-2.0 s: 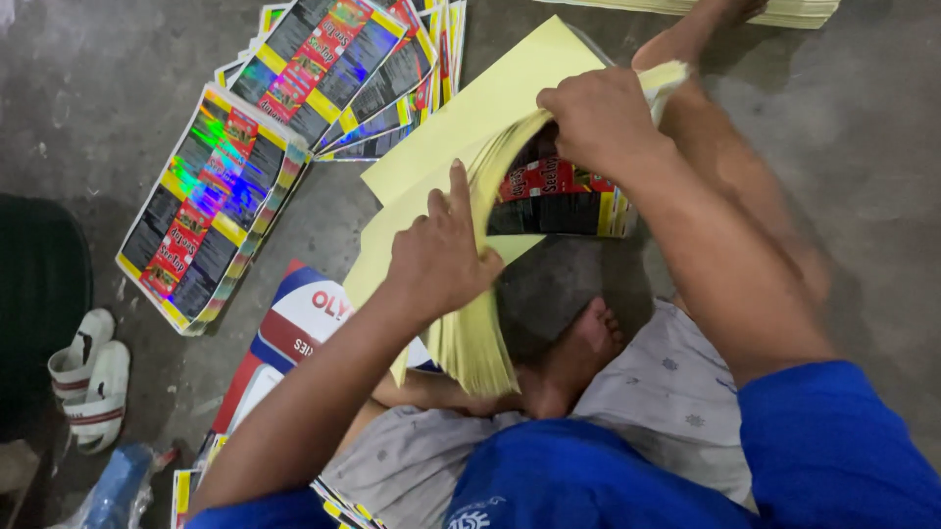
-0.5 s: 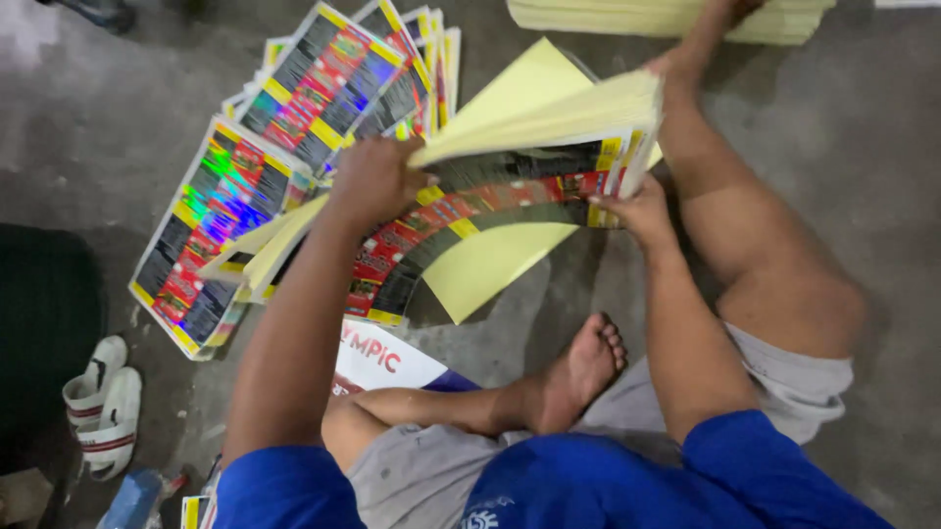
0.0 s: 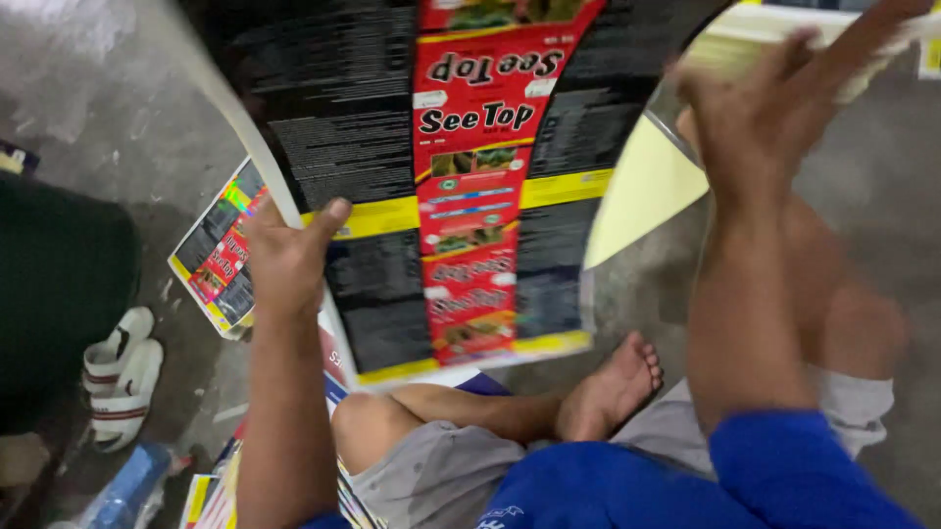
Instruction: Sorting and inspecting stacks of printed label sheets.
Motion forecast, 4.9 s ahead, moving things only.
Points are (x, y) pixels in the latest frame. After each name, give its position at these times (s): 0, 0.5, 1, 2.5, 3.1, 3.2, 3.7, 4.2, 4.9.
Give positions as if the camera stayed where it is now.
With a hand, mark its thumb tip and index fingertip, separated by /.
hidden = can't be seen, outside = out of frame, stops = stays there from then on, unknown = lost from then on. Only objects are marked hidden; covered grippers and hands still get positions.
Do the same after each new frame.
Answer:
squared stack of See Top label sheets: (473, 162) (534, 243) (552, 265) (545, 177) (540, 188) (536, 194) (509, 183) (547, 189) (548, 177)
left hand: (353, 210)/(341, 182) (461, 241)/(460, 241) (508, 253)/(497, 258) (427, 273)/(407, 254) (433, 274)/(426, 267) (418, 273)/(402, 257) (408, 262)/(366, 235) (435, 261)/(407, 245) (445, 223)/(413, 195)
right hand: (622, 180)/(623, 160) (607, 230)/(601, 213) (583, 244)/(600, 242) (647, 215)/(670, 170) (668, 228)/(677, 250) (678, 229)/(688, 226) (647, 231)/(664, 183) (641, 215)/(665, 185) (658, 227)/(677, 203)

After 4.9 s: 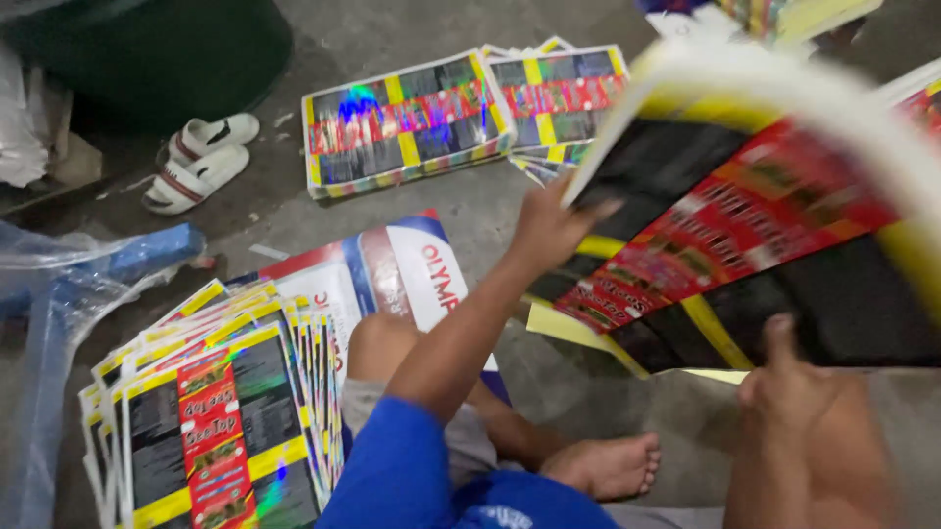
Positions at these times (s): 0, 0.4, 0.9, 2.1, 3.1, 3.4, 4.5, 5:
squared stack of See Top label sheets: (720, 228) (665, 280) (636, 304) (611, 301) (645, 223) (648, 238) (640, 240) (636, 248)
left hand: (621, 208)/(603, 170) (712, 221)/(732, 189) (536, 251)/(489, 240) (537, 242)/(530, 239) (508, 196)/(502, 197) (503, 218)/(490, 186) (517, 215)/(506, 198) (523, 220)/(518, 205)
right hand: (774, 326)/(798, 318) (697, 338)/(680, 320) (667, 359)/(655, 345) (696, 297)/(707, 312) (812, 289)/(854, 267) (795, 295)/(843, 272) (791, 312)/(813, 302) (917, 288)/(914, 277)

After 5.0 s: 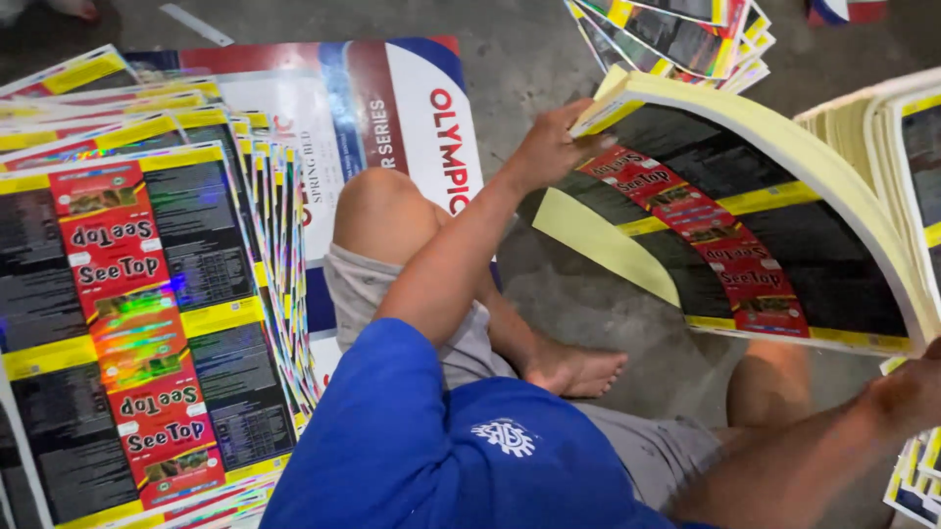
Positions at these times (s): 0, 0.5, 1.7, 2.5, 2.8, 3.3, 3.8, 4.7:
squared stack of See Top label sheets: (713, 213) (707, 206) (705, 209) (735, 192) (741, 221) (708, 201) (731, 186) (724, 191)
left hand: (608, 137)/(604, 111) (601, 148)/(582, 108) (491, 123)/(485, 133) (630, 155)/(591, 76) (630, 128)/(621, 104) (625, 119)/(601, 100) (634, 88)/(616, 80) (620, 104)/(611, 69)
right hand: outside (794, 207)/(839, 202) (807, 202)/(842, 184) (810, 193)/(844, 195) (844, 291)/(895, 284) (798, 290)/(828, 291) (809, 286)/(829, 280) (811, 305)/(833, 286)

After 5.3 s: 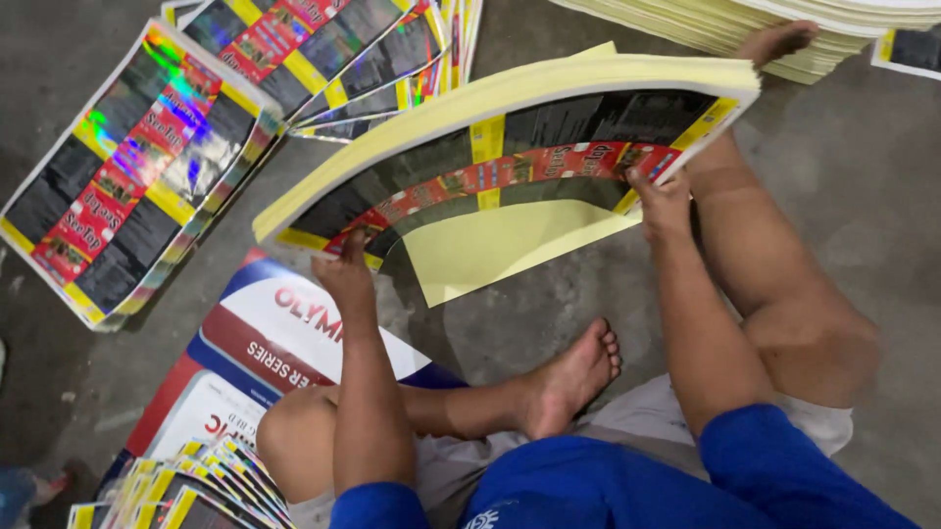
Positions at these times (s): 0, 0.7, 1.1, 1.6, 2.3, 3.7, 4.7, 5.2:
squared stack of See Top label sheets: (493, 165) (479, 168) (473, 172) (496, 160) (513, 158) (521, 159) (537, 147) (501, 159)
left hand: (359, 231)/(349, 235) (371, 241)/(344, 234) (297, 269)/(189, 285) (595, 74)/(567, 82) (598, 50)/(563, 68) (609, 110)/(613, 86) (601, 70)/(574, 79) (599, 62)/(563, 77)
right hand: (629, 173)/(644, 162) (606, 181)/(608, 82) (622, 157)/(632, 101) (634, 135)/(639, 98) (618, 179)/(622, 135) (641, 187)/(660, 89) (664, 181)/(695, 116) (641, 166)/(613, 166)

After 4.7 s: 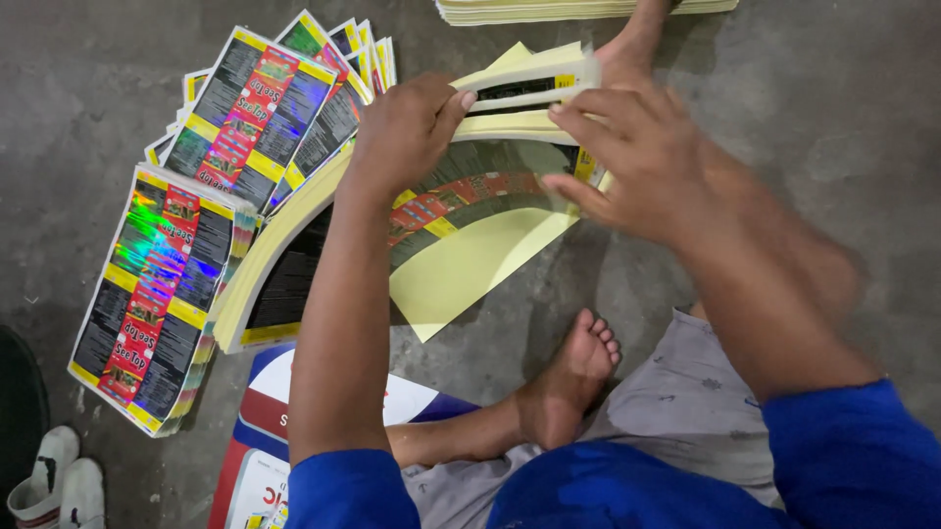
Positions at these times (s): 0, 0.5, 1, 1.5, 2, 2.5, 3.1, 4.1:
squared stack of See Top label sheets: (426, 188) (427, 192) (421, 190) (416, 182) (428, 189) (419, 174) (457, 175) (439, 170)
left hand: (468, 94)/(453, 106) (464, 86)/(443, 107) (467, 94)/(454, 103) (472, 124)/(474, 61) (338, 251)/(200, 313) (301, 241)/(296, 255) (306, 254)/(300, 253) (332, 274)/(332, 273)
right hand: (550, 187)/(551, 121) (576, 150)/(554, 155) (664, 59)/(609, 100) (530, 118)/(512, 53) (585, 127)/(600, 95) (559, 105)/(570, 85) (630, 82)/(636, 67) (564, 161)/(573, 138)

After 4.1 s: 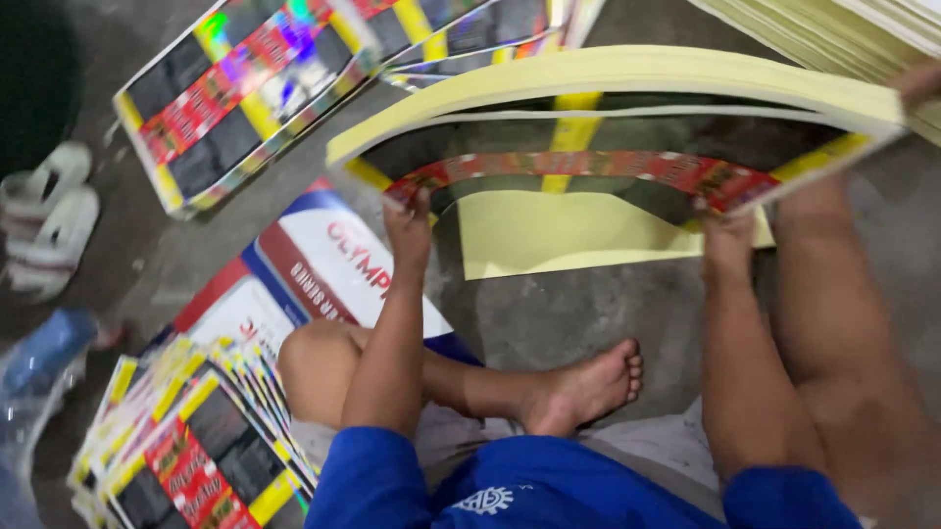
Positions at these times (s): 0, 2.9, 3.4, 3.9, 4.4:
loose, uneven stack of See Top label sheets: (198, 485) (198, 485) (250, 527) (246, 526) (263, 516)
left hand: (426, 189)/(424, 188) (149, 329)/(108, 336) outside outside outside
right hand: (697, 204)/(719, 186) (463, 163)/(460, 152) (248, 430)/(250, 425) (286, 461)/(284, 454) (282, 446)/(297, 441)

